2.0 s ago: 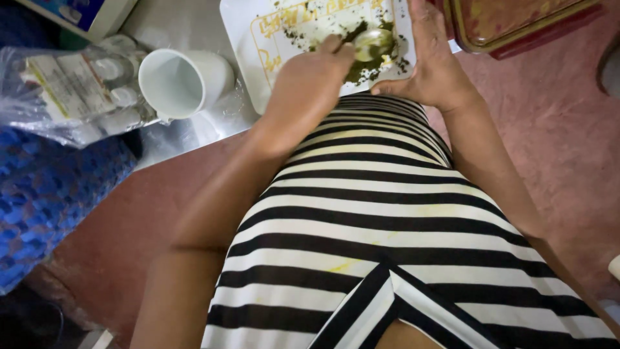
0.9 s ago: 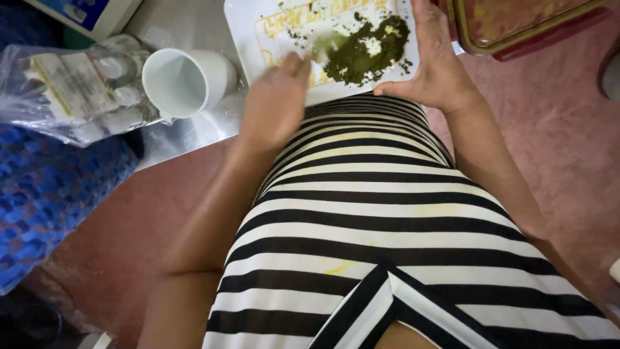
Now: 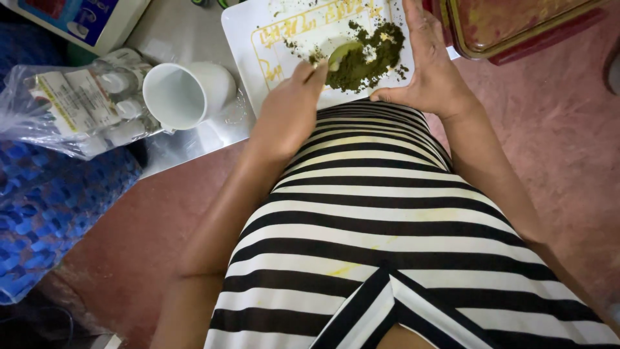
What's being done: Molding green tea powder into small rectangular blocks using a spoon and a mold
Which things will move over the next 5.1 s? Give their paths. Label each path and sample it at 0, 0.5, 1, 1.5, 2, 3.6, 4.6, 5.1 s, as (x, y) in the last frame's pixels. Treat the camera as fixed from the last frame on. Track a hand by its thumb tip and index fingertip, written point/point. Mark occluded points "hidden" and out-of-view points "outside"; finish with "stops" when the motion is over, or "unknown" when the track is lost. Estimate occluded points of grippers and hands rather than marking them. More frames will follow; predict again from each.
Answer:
metal spoon: (337, 56) (340, 66) (335, 86) (352, 37) hidden (345, 61) (384, 30) (337, 68)
clump of dark green tea powder: (366, 60) (371, 59) (369, 59) (376, 48) (377, 59) (367, 65) (370, 67) (362, 66)
left hand: (299, 99)/(321, 61) (313, 104)/(330, 76) (292, 103)/(320, 85) (305, 71)/(333, 42) (332, 54)/(355, 43) (307, 85)/(328, 64) (345, 46)/(365, 33) (305, 78)/(326, 67)
right hand: (368, 98)/outside (370, 100)/outside (370, 99)/(408, 3) (371, 99)/(411, 6) (368, 100)/outside (367, 103)/(406, 3) stops

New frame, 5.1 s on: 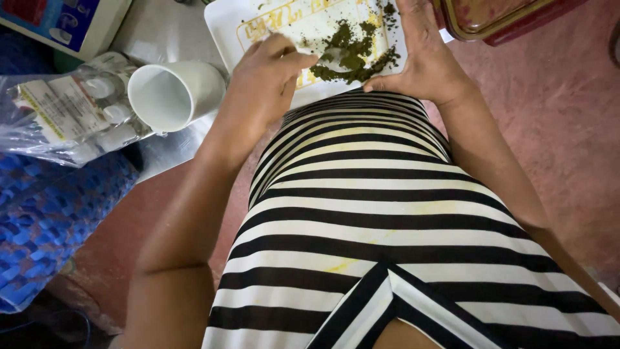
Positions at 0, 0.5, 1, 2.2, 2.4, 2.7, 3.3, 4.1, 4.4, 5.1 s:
metal spoon: (327, 57) (325, 46) (330, 44) (319, 69) (322, 67) (315, 58) (314, 57) (313, 57) (332, 45) (336, 35)
left hand: (295, 70)/(316, 57) (296, 66)/(300, 61) (300, 66)/(303, 61) (304, 78)/(310, 83) (306, 78)/(309, 78) (297, 81)/(301, 84) (295, 77)/(308, 86) (292, 81)/(299, 88) (304, 81)/(315, 50) (305, 69)/(321, 47)
right hand: (360, 91)/outside (352, 91)/(356, 23) (337, 103)/(326, 50) (332, 107)/(316, 52) (333, 97)/(325, 36) (334, 94)/(333, 33) (331, 95)/(327, 32) (338, 97)/(338, 31) (422, 40)/(369, 15) (437, 32)/(382, 20)

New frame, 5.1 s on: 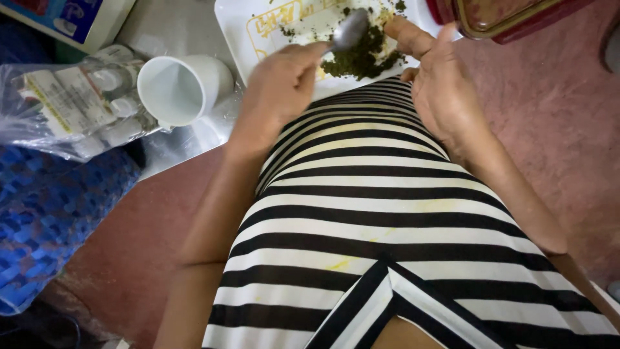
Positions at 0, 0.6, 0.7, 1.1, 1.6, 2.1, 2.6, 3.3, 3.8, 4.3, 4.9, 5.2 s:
metal spoon: (345, 35) (335, 62) (329, 65) (333, 54) (339, 55) (328, 59) (327, 60) (350, 61) (340, 34) (344, 8) (344, 33) (344, 45)
left hand: (314, 68)/(329, 47) (307, 79)/(326, 61) (299, 85)/(318, 65) (302, 72)/(318, 49) (306, 76)/(325, 52) (300, 79)/(310, 60) (305, 83)/(316, 66) (318, 82)/(335, 59) (304, 61)/(326, 31) (288, 53)/(329, 7) (312, 38)/(342, 13) (285, 68)/(331, 39)
right hand: (451, 30)/(392, 20) (388, 58)/(391, 35) (379, 64)/(393, 26) (361, 84)/(392, 22) (360, 86)/(396, 18) (361, 84)/(389, 17) (361, 86)/(382, 20) (363, 83)/(384, 18) (381, 85)/(395, 61) (393, 75)/(395, 41) (393, 79)/(413, 31) (386, 84)/(397, 45)

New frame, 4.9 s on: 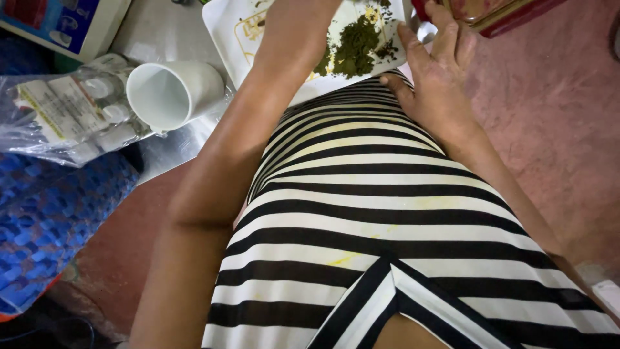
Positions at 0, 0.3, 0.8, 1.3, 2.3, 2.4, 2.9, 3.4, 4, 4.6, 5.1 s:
metal spoon: (331, 31) (331, 43) (337, 54) (339, 50) (313, 57) (333, 59) (341, 46) (342, 49) (346, 59) (341, 65) (342, 53)
clump of dark green tea powder: (355, 47) (345, 56) (349, 60) (358, 57) (346, 48) (349, 49) (351, 50) (352, 43) stops
left hand: (300, 37)/(328, 11) (273, 68)/(317, 38) (292, 91)/(316, 55) (308, 72)/(321, 54) (284, 94)/(303, 66) (295, 88)/(314, 63) (310, 69)/(319, 56) (313, 67)/(322, 56) (310, 81)/(329, 70) (309, 85)/(326, 69) (310, 73)/(322, 64)
right hand: (383, 75)/(400, 26) (376, 81)/(385, 41) (368, 85)/(375, 66) (368, 89)/(366, 67) (363, 82)/(358, 56) (363, 79)/(362, 52) (368, 76)/(372, 37) (368, 75)/(372, 37) (368, 76)/(373, 36) (369, 75)/(373, 36) (366, 79)/(373, 37)

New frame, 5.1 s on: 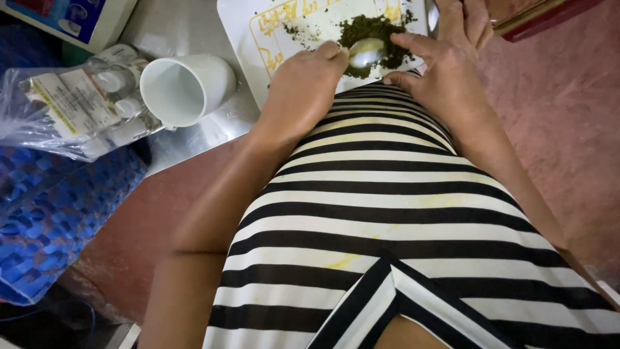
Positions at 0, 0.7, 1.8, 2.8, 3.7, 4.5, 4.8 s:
metal spoon: (360, 53) (336, 26) (293, 44) (341, 42) (336, 47) (348, 28) (350, 16)
clump of dark green tea powder: (372, 41) (370, 42) (366, 52) (359, 57) (350, 60) (362, 47) (362, 47)
left hand: (327, 73)/(339, 63) (301, 51)/(315, 28) (276, 101)/(279, 51) (309, 80)/(330, 44) (304, 87)/(329, 50) (309, 68)/(335, 30) (307, 57)/(336, 20)
right hand: (382, 80)/(392, 37) (394, 69)/(404, 34) (399, 71)/(406, 47) (361, 63)/(357, 29) (351, 48)/(349, 33) (375, 38)/(374, 7) (380, 33)/outside

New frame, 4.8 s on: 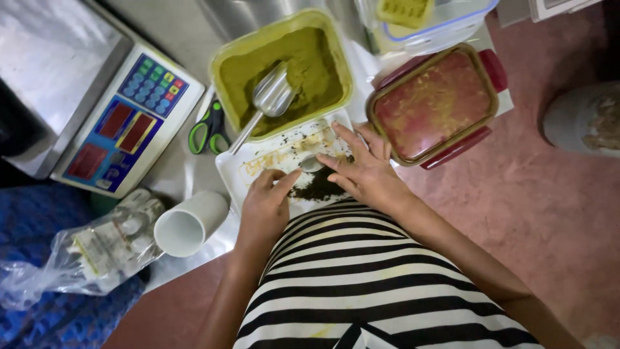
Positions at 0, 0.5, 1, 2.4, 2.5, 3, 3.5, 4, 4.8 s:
metal spoon: (307, 167) (298, 171) (294, 179) (304, 187) (300, 195) (299, 191) (319, 184) (331, 181) (301, 176)
clump of dark green tea powder: (320, 186) (320, 186) (311, 192) (326, 188) (325, 191) (323, 184) (333, 181) (336, 178) (330, 180)
left hand: (279, 193)/(298, 170) (274, 197)/(286, 177) (269, 203)/(281, 184) (289, 219)/(290, 197) (279, 226)/(287, 206) (282, 221)/(286, 204) (312, 218)/(309, 197) (323, 210)/(324, 192) (282, 216)/(286, 190)
right hand: (329, 178)/(317, 161) (324, 190)/(317, 167) (322, 195)/(312, 171) (339, 176)/(345, 172) (338, 183)/(335, 174) (334, 168)/(345, 167) (346, 180)/(353, 162) (357, 180)/(355, 160) (347, 170)/(358, 168)

